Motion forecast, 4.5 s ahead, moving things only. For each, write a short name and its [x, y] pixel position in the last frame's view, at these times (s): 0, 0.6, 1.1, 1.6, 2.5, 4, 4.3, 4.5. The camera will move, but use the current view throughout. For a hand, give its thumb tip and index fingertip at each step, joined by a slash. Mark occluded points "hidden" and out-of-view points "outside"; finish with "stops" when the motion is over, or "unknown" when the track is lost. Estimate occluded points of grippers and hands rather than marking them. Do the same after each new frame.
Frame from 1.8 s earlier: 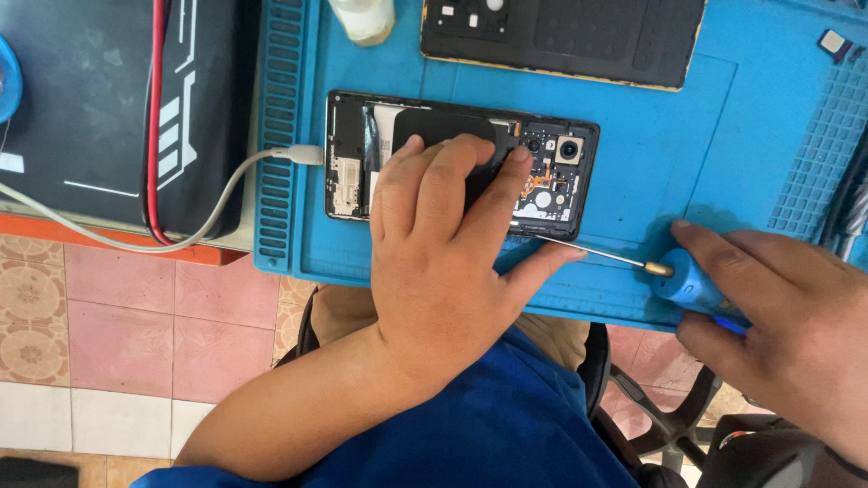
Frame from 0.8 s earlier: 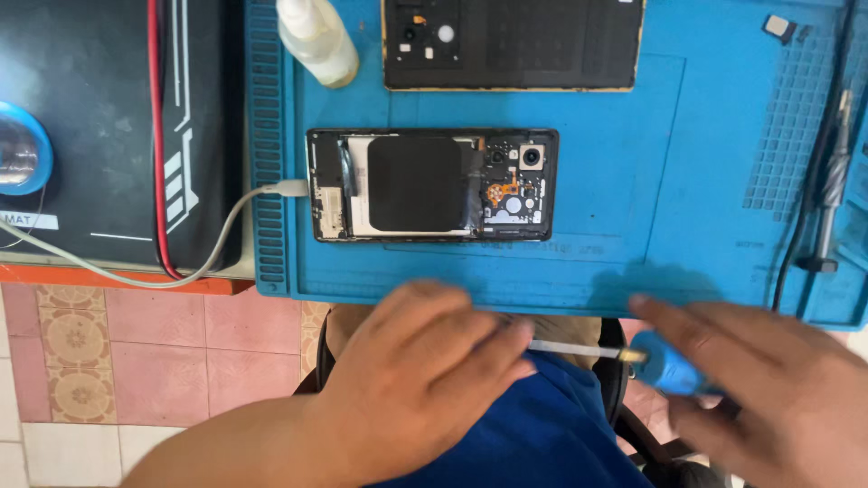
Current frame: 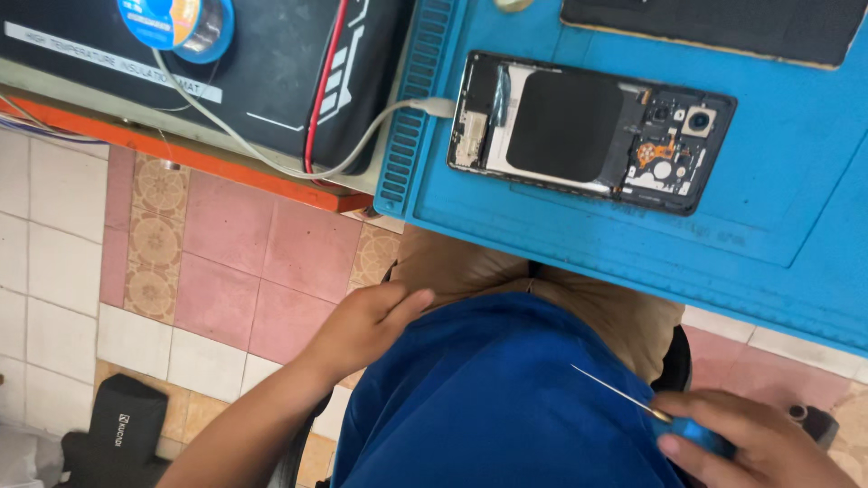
black smartphone with its back cover removed: [590, 133] [590, 133] [590, 133] [580, 132] [593, 158] outside outside outside
blue rotary tool with a long metal tip: [694, 436] [638, 443] [751, 423] [788, 384] [814, 312] hidden outside outside
left hand: [427, 301]/[401, 323] [554, 15]/[596, 27] [550, 360]/[549, 331] [486, 222]/[499, 108] [475, 235]/[494, 90] [532, 120]/[660, 20] [332, 75]/outside [322, 92]/outside
right hand: [664, 443]/[652, 407] [614, 444]/[608, 409] [756, 420]/[743, 339] [788, 355]/[763, 285] [788, 277]/[840, 251] [758, 128]/[775, 97] [669, 160]/[671, 120] [554, 213]/[544, 175]

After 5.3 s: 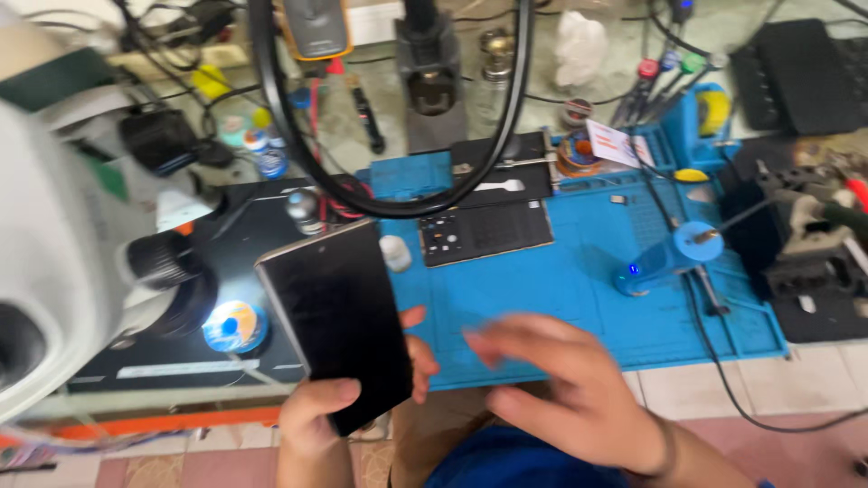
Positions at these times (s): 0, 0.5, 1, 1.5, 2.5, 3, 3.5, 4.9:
black smartphone with its back cover removed: [339, 325] [353, 331] [357, 345] [348, 363] [359, 363] [353, 360] [353, 358] [376, 358]
left hand: [343, 390]/[409, 315] [356, 358]/[398, 329] [369, 379]/[398, 343] [356, 388]/[375, 359] [368, 390]/[367, 334] [366, 388]/[365, 335] [366, 388]/[365, 335] [399, 386]/[387, 349]
right hand: [506, 404]/[484, 349] [677, 229]/[686, 214] [795, 254]/[786, 256] [730, 211]/[738, 204] [636, 199]/[637, 174] [694, 191]/[698, 167] [735, 278]/[767, 243] [444, 360]/[447, 324]

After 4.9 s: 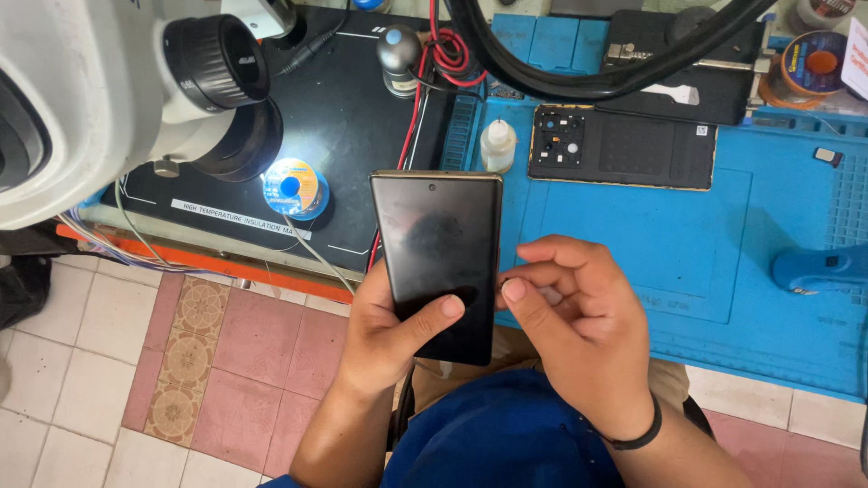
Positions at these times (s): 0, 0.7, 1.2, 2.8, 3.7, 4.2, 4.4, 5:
black smartphone with its back cover removed: [438, 266] [448, 270] [456, 273] [521, 261] [519, 221] [547, 211] [536, 217] [495, 275]
left hand: [457, 303]/[452, 259] [461, 308]/[459, 265] [458, 313]/[464, 258] [518, 307]/[522, 264] [512, 265]/[523, 205] unknown
right hand: [515, 292]/[532, 253] [511, 305]/[520, 276] [513, 308]/[512, 290] [572, 289]/[563, 268] [545, 227]/[549, 220] [546, 208]/[550, 193] [550, 205]/[553, 188] [555, 293]/[551, 277]

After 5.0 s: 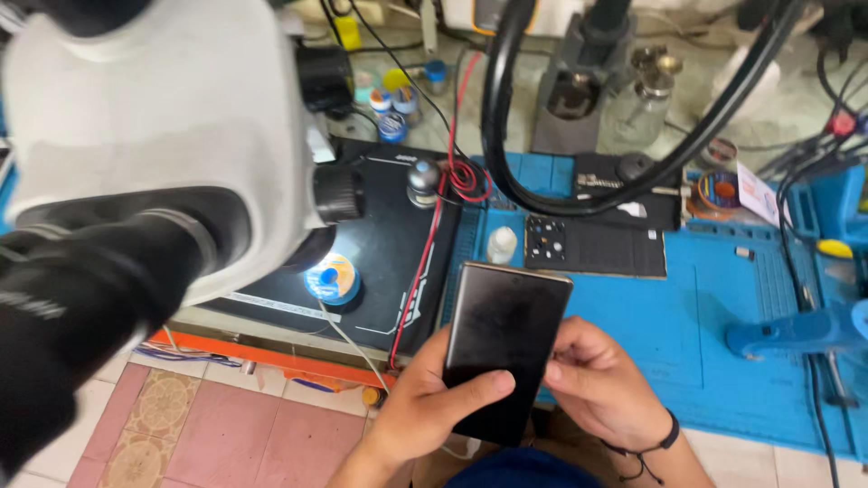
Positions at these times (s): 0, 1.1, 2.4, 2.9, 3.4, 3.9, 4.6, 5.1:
black smartphone with its back cover removed: [500, 352] [491, 337] [565, 329] [573, 344] [576, 343] [575, 346] [568, 348] [569, 355]
left hand: [502, 383]/[504, 334] [498, 376]/[500, 331] [547, 381]/[541, 334] [571, 403]/[564, 341] [580, 407]/[578, 312] [582, 405]/[573, 295] [477, 362]/[501, 309] [485, 364]/[509, 314]
right hand: [553, 368]/[549, 354] [545, 360]/[541, 342] [594, 359]/[570, 338] [722, 414]/[704, 383] [772, 385]/[810, 371] [751, 404]/[777, 398] [569, 417]/[558, 311] [570, 408]/[556, 315]

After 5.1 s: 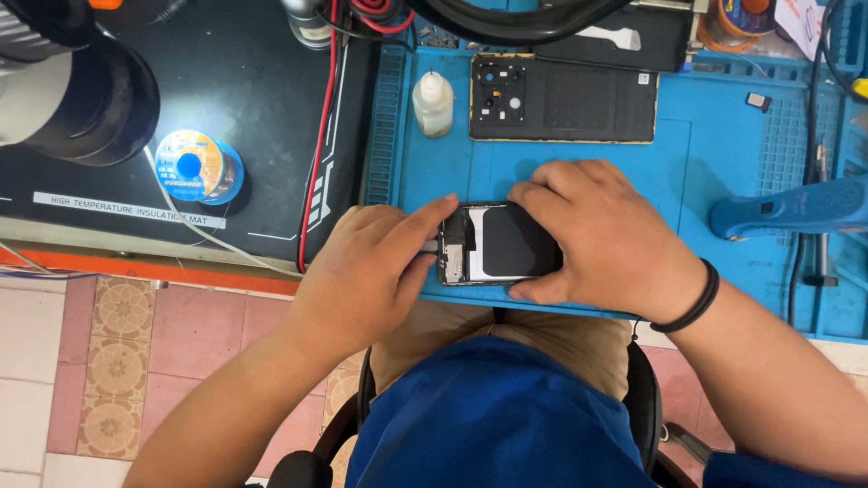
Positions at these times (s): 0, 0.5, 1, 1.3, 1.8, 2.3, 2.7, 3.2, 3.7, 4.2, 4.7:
black smartphone with its back cover removed: [526, 243] [558, 243] [520, 230] [496, 233] [498, 242] [502, 242] [508, 243] [507, 238] [489, 231] [529, 226] [512, 228]
blue rotary tool with a long metal tip: [797, 210] [797, 210] [797, 210] [797, 210] [797, 210] [797, 210] [797, 210] [797, 210] [797, 210] [800, 210] outside
white charging cable: [264, 263] [231, 270] [163, 269] stops
left hand: [427, 261]/[451, 201] [397, 290]/[388, 264] [505, 294]/[490, 222] [480, 220]/[480, 189] [488, 222]/[495, 182] [492, 221]/[500, 181] [502, 229]/[507, 185] [507, 231]/[504, 188] [503, 231]/[487, 192] [541, 219]/[526, 167] [523, 224]/[510, 176]
right hand: [524, 299]/[513, 197] [553, 298]/[554, 194] [495, 283]/[548, 194] [564, 275]/[558, 211] [566, 260]/[575, 233] [577, 252]/[585, 229] [572, 262]/[574, 219] [646, 178]/[649, 169] [691, 268]/[701, 269] [768, 209]/[854, 177] outside

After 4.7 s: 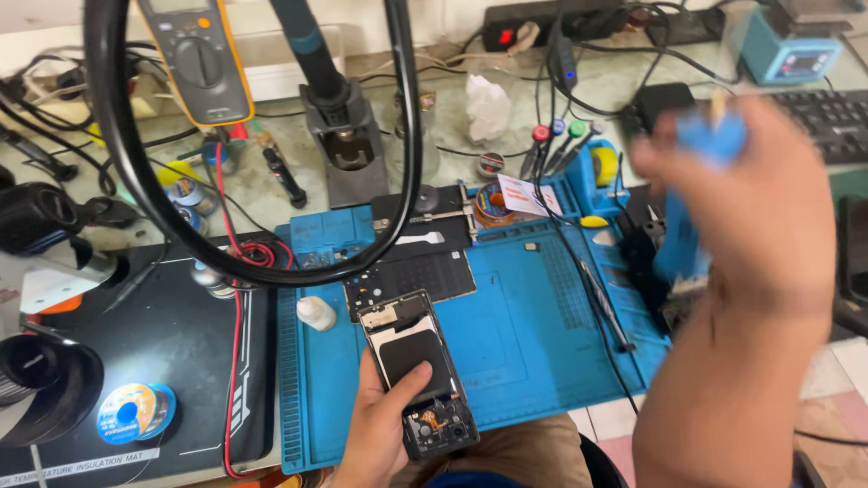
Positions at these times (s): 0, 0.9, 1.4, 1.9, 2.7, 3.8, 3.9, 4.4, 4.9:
black smartphone with its back cover removed: [418, 375] [420, 377] [422, 379] [423, 371] [400, 340] stops
blue rotary tool with a long metal tip: [694, 190] [622, 109] [636, 108] [628, 357] outside outside outside outside outside
left hand: [423, 370]/[407, 334] [427, 369]/[411, 334] [430, 372]/[414, 332] [448, 386]/[409, 336] [431, 356]/[393, 325] [432, 362]/[392, 326] stops
right hand: [642, 163]/[674, 154] [550, 94]/[557, 60] [576, 66]/[587, 30] [640, 408]/[655, 304] outside/[561, 486] outside outside/[562, 486] outside/[560, 486] outside/[553, 483]

